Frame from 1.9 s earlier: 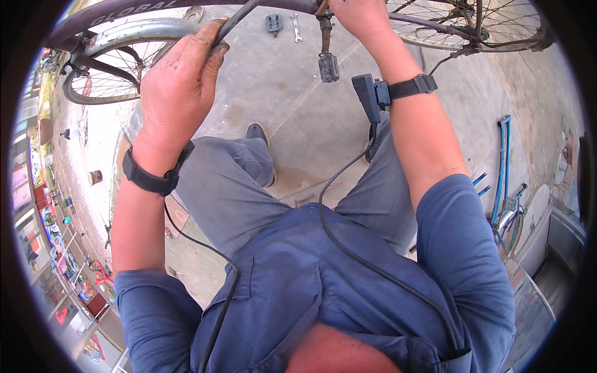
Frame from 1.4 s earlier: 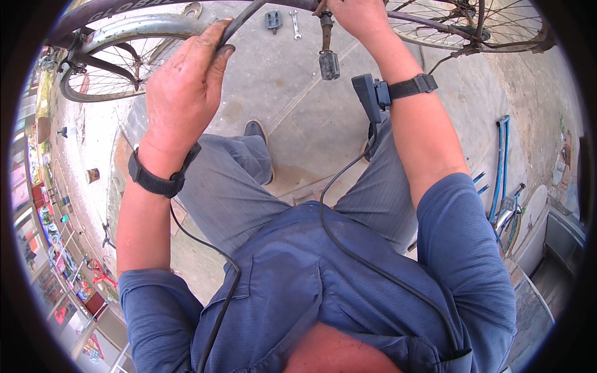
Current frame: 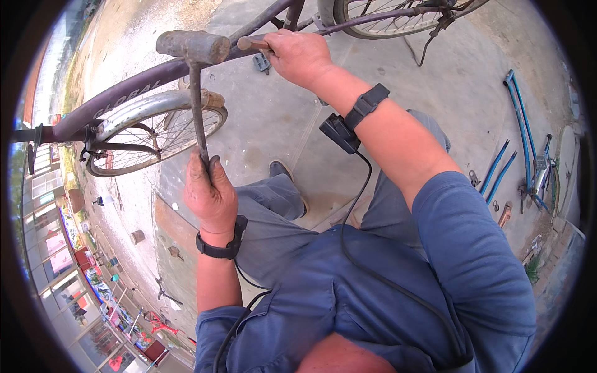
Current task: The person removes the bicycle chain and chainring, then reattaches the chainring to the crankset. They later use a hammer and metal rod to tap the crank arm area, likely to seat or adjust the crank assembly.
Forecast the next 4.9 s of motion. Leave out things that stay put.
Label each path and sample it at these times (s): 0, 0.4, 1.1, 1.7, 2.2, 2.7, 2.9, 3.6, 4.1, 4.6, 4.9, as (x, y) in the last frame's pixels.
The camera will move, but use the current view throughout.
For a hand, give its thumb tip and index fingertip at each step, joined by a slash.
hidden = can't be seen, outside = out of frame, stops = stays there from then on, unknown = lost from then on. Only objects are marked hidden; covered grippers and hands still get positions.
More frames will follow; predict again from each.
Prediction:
metal hammer with dark handle: (196, 93) (231, 84) (210, 95) (197, 129) (193, 149) (215, 153) (189, 166) (219, 151) (197, 163) (193, 165) (217, 157)
rusty reddish metal rod: (265, 45) (271, 47) (288, 32) (254, 79) (245, 74) (244, 76) (243, 74) (246, 76) (247, 78) (252, 76) (252, 83)
left hand: (216, 157)/(201, 140) (220, 156)/(206, 140) (233, 168)/(225, 154) (227, 180)/(225, 165) (228, 190)/(230, 180) (231, 186)/(248, 188) (228, 191)/(247, 192) (235, 184)/(256, 188) (235, 184)/(256, 189) (229, 187)/(250, 190) (240, 183)/(259, 189)
right hand: (270, 51)/(271, 49) (270, 51)/(273, 47) (281, 27)/(292, 27) (261, 77)/(257, 76) (252, 76)/(246, 77) (254, 73)/(248, 74) (254, 72)/(250, 73) (254, 75)/(250, 76) (257, 77)/(251, 78) (264, 76)/(256, 75) (260, 84)/(256, 84)

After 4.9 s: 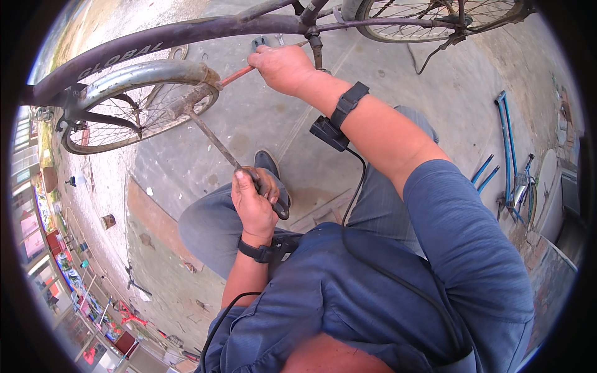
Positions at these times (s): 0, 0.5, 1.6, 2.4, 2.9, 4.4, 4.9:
metal hammer with dark handle: (213, 139) (211, 143) (225, 139) (238, 125) (244, 118) (437, 53) (444, 53)
rusty reddish metal rod: (257, 64) (254, 66) (269, 65) (380, 42) (360, 50) (354, 48) (349, 45)
left hand: (237, 170)/(257, 178) (236, 172)/(254, 182) (252, 165)/(260, 181) (264, 151)/(267, 168) (266, 147)/(270, 164) (423, 30)/(423, 34) (437, 27)/(432, 28)
right hand: (266, 66)/(261, 65) (263, 65)/(257, 65) (272, 64)/(267, 64) (395, 36)/(385, 38) (375, 49)/(368, 48) (356, 41)/(350, 41) (356, 41)/(349, 41)

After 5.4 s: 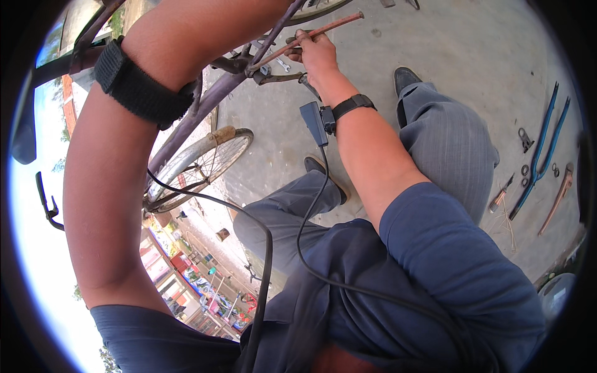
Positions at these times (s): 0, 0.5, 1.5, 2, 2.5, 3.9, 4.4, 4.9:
metal hammer with dark handle: (386, 3) (344, 5) (337, 7) (333, 8) hidden hidden hidden (159, 34)
rusty reddish metal rod: (303, 38) (299, 41) (297, 34) (292, 32) (287, 32) (288, 27) (288, 28) (270, 31)
left hand: (268, 0)/outside (262, 4)/outside outside outside outside (195, 2)/outside (174, 20)/outside (139, 48)/(170, 13)
right hand: (299, 31)/(298, 35) (299, 31)/(299, 36) (285, 30)/(287, 36) (279, 34)/(282, 38) (272, 35)/(277, 39) (273, 32)/(277, 35) (268, 39)/(272, 42) (256, 36)/(265, 36)

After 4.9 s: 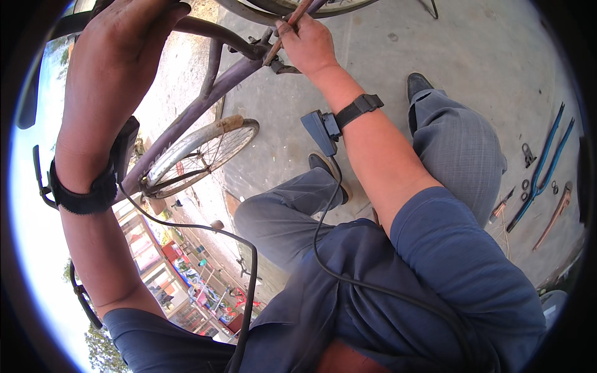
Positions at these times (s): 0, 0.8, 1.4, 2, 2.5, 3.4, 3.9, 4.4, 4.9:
metal hammer with dark handle: (189, 2) (220, 19) (213, 46) (148, 101) (172, 126) (191, 134) (199, 121) (197, 120) (195, 128)
rusty reddish metal rod: (292, 21) (276, 19) (273, 26) (264, 28) (252, 41) (251, 42) (247, 38) (243, 39) (242, 44)
left hand: (165, 15)/outside (162, 95)/(181, 50) (160, 124)/(172, 82) (157, 160)/(141, 136) (207, 182)/(183, 170) (231, 183)/(209, 173) (233, 180)/(203, 171) (222, 176)/(195, 163) (223, 177)/(194, 164)
right hand: (278, 25)/(287, 27) (261, 37)/(271, 36) (260, 40)/(269, 38) (250, 41)/(261, 38) (238, 41)/(246, 34) (244, 51)/(253, 44) (246, 59)/(251, 49) (243, 58)/(250, 49) (242, 63)/(248, 54)

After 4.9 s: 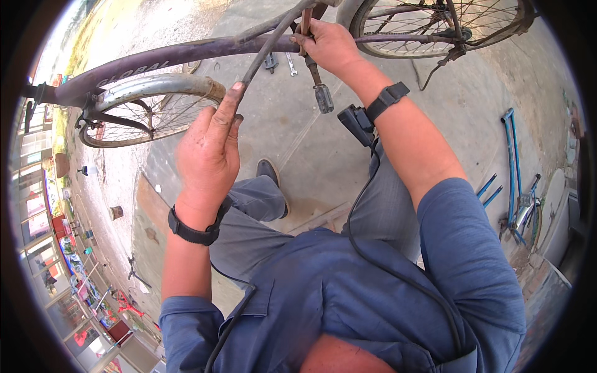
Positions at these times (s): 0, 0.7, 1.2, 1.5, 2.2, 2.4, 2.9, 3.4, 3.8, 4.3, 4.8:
metal hammer with dark handle: (267, 48) (238, 59) (271, 69) (269, 70) (248, 74) (255, 77) (274, 80) (254, 81) (264, 84) (266, 108) (307, 155)
rusty reddish metal rod: (306, 23) (307, 27) (306, 41) (303, 39) (313, 32) (314, 32) (310, 41) (305, 36) (302, 43) (343, 25) (365, 35)
left hand: (235, 123)/(242, 80) (227, 131)/(221, 95) (245, 140)/(246, 104) (242, 142)/(242, 106) (239, 148)/(230, 116) (244, 148)/(235, 116) (251, 151)/(250, 117) (243, 152)/(235, 121) (241, 158)/(239, 127) (269, 160)/(259, 140) (314, 170)/(304, 167)
right hand: (295, 37)/(301, 35) (294, 37)/(300, 35) (296, 40)/(302, 36) (291, 49)/(299, 44) (297, 44)/(302, 41) (298, 43)/(303, 40) (295, 49)/(304, 45) (292, 50)/(300, 46) (292, 55)/(301, 50) (331, 23)/(335, 22) (349, 45)/(355, 44)

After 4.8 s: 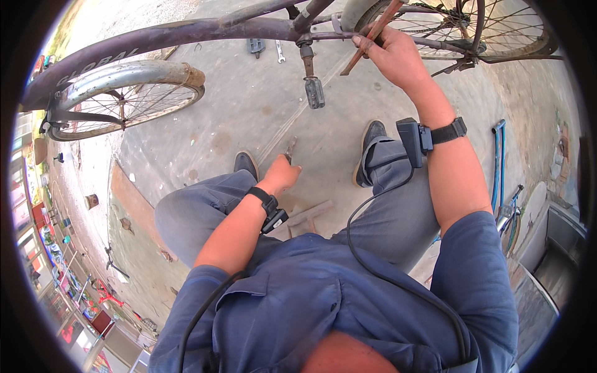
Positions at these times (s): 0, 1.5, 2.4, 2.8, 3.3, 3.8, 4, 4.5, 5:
metal hammer with dark handle: (290, 151) (217, 130) (164, 130) (163, 117) (175, 108) (158, 117) (158, 127) (179, 128) (174, 129)
rusty reddish metal rod: (375, 32) (245, 66) (234, 49) (238, 40) (248, 33) (235, 52) (234, 53) (244, 47) (237, 56)
left hand: (297, 168)/(286, 164) (235, 172)/(238, 176) (202, 176)/(210, 186) (202, 164)/(209, 170) (199, 155)/(205, 165) (200, 163)/(205, 170) (207, 166)/(211, 172) (210, 170)/(212, 175) (209, 173)/(213, 179)
right hand: (356, 40)/(362, 39) (253, 66)/(250, 63) (233, 53)/(231, 51) (235, 45)/(231, 39) (247, 40)/(240, 35) (229, 53)/(224, 51) (229, 53)/(224, 53) (242, 49)/(235, 46) (233, 57)/(227, 54)

